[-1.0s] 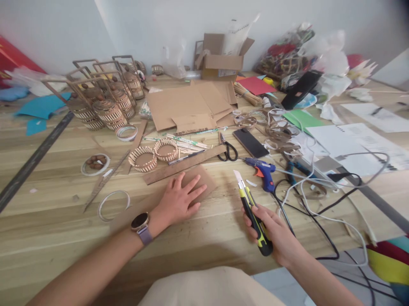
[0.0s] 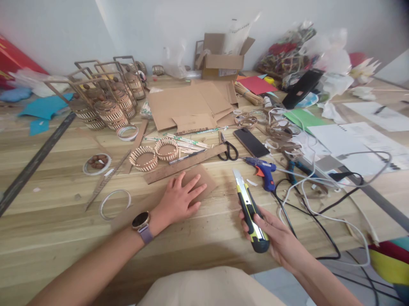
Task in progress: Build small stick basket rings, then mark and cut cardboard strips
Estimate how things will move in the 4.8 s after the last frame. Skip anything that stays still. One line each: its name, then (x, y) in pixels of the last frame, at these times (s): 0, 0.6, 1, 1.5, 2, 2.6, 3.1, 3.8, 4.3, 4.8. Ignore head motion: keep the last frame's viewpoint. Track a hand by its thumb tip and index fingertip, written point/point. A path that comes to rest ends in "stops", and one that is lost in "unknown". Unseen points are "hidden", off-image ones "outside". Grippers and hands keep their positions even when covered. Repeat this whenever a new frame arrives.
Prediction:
yellow and black utility knife: (251, 216) (256, 217) (246, 209) (244, 186) (236, 192) (237, 198) (238, 194) (239, 195) (238, 187) (238, 191)
cardboard piece with green print on one side: (171, 199) (171, 199) (171, 198) (164, 202) (163, 204) (164, 202) (169, 201) (169, 200) (177, 203) (176, 205)
left hand: (197, 203)/(205, 186) (198, 203)/(205, 186) (198, 202)/(201, 184) (193, 207)/(195, 189) (189, 215)/(200, 201) (190, 211)/(200, 197) (196, 205)/(203, 192) (197, 203)/(205, 190) (204, 200)/(206, 181) (196, 207)/(201, 190)
right hand: (251, 214)/(242, 212) (255, 208)/(248, 222) (239, 201)/(241, 205) (245, 195)/(242, 181) (239, 194)/(229, 186) (239, 202)/(228, 191) (239, 198)/(229, 187) (239, 198)/(229, 187) (236, 190)/(227, 179) (237, 193)/(229, 181)

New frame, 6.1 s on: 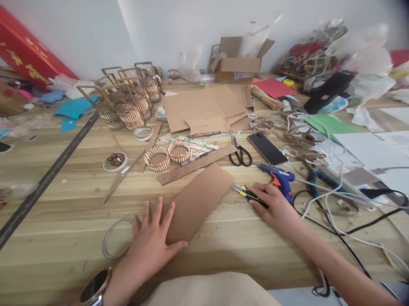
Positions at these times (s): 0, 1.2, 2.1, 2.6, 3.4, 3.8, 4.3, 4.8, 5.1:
yellow and black utility knife: (251, 196) (246, 189) (240, 198) (236, 201) (237, 195) (236, 199) (233, 204) (232, 214) (229, 215)
cardboard piece with green print on one side: (187, 209) (189, 201) (187, 203) (186, 204) (191, 201) stops
left hand: (180, 239)/(173, 205) (198, 214)/(209, 198) (199, 212)/(207, 197) (195, 205)/(204, 193) (197, 202)/(203, 186) stops
right hand: (251, 199)/(244, 187) (244, 192)/(237, 180) (239, 200)/(230, 188) (236, 205)/(228, 192) (234, 198)/(226, 186) (235, 202)/(226, 189) (234, 209)/(225, 196) (233, 218)/(224, 203) (231, 220)/(222, 206)

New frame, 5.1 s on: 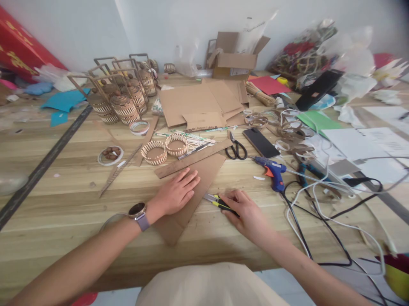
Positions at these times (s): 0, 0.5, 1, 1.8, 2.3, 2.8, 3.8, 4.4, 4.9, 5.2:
yellow and black utility knife: (225, 206) (223, 213) (223, 220) (211, 236) (203, 244) (202, 250) (200, 253) (204, 256) (203, 255) (193, 254)
left hand: (194, 192)/(199, 179) (192, 205)/(197, 187) (189, 218)/(194, 192) (187, 212)/(193, 192) (187, 211)/(193, 192) (187, 211)/(193, 192) (190, 215)/(192, 191) (192, 222)/(193, 191) (194, 225)/(193, 191) (196, 224)/(196, 190)
right hand: (227, 210)/(218, 198) (224, 215)/(215, 201) (226, 219)/(214, 205) (219, 236)/(204, 222) (212, 243)/(197, 228) (214, 244)/(198, 230) (213, 247)/(199, 234) (217, 251)/(203, 238) (215, 249)/(201, 238) (206, 249)/(193, 234)

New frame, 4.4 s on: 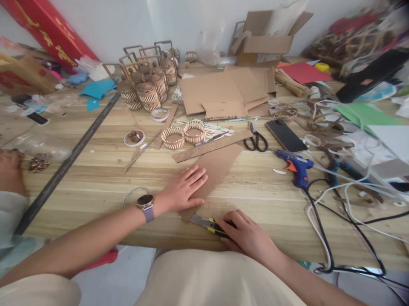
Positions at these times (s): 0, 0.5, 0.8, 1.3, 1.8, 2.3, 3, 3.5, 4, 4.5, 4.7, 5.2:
yellow and black utility knife: (218, 228) (217, 226) (208, 225) (205, 229) (210, 231) (256, 205) (274, 207) (274, 207) (274, 207) (274, 207) (267, 204) (266, 181)
cardboard piece with green print on one side: (208, 178) (209, 178) (209, 177) (209, 178) (208, 177) (206, 177) (202, 178) (194, 182) (305, 131) (206, 182) (193, 191) (194, 166)
left hand: (205, 204)/(207, 177) (207, 207)/(208, 177) (208, 207)/(211, 176) (209, 207)/(212, 176) (208, 207)/(211, 176) (198, 208)/(193, 168) (178, 185)/(176, 174) (176, 179)/(177, 178) (214, 177)/(209, 155) (191, 207)/(198, 185) (178, 216)/(193, 193) (192, 185)/(197, 174)
right hand: (227, 234)/(214, 220) (226, 232)/(213, 220) (216, 230)/(205, 215) (223, 231)/(209, 220) (224, 233)/(211, 221) (263, 210)/(255, 192) (210, 193)/(202, 185) (210, 190)/(199, 178) (286, 164)/(270, 164) (230, 196)/(229, 204) (260, 210)/(253, 201) (265, 190)/(260, 179)

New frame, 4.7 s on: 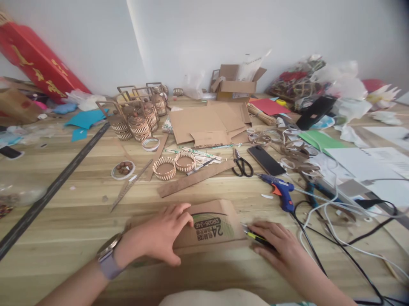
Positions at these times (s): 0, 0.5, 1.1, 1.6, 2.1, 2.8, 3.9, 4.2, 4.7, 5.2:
yellow and black utility knife: (261, 240) (256, 213) (265, 213) (263, 210) (262, 209) hidden hidden (266, 200) (242, 191) (242, 191)
cardboard piece with green print on one side: (187, 228) (186, 197) (184, 200) (183, 204) (183, 204) (183, 204) (186, 203) (186, 203) (187, 203) (188, 199)
thin cardboard strip: hidden hidden hidden (183, 222) (183, 222) (183, 222) (183, 222) (183, 222) (176, 231) (196, 222)
left hand: (171, 263)/(187, 230) (185, 219)/(190, 206) (217, 222)/(220, 223) (219, 226)/(223, 220) (220, 226)/(225, 218) (220, 225)/(223, 218) (218, 225)/(223, 221) (218, 225)/(223, 222) (218, 221)/(222, 223) (151, 237)/(140, 212)
right hand: (256, 243)/(248, 232) (257, 218)/(251, 206) (259, 218)/(259, 217) (256, 211)/(263, 214) (257, 208)/(262, 213) unknown

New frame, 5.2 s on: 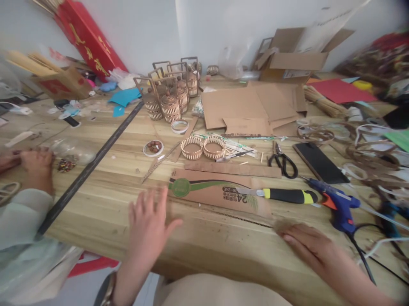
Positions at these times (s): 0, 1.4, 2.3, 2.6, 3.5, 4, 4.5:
thin cardboard strip: (220, 212) (206, 149) (218, 156) (214, 149) (222, 159) (221, 163) (219, 167)
left hand: (174, 213)/(166, 189) (238, 185)/(235, 185) (237, 185)/(234, 181) (239, 187)/(235, 181) (238, 202)/(237, 196) (228, 211)/(233, 217) (224, 211)/(228, 221)
right hand: (284, 236)/(280, 241) (232, 208)/(231, 193) (237, 208)/(235, 213) (238, 209)/(237, 216) (241, 207)/(241, 215) (239, 210)/(237, 218) (236, 214)/(236, 224)

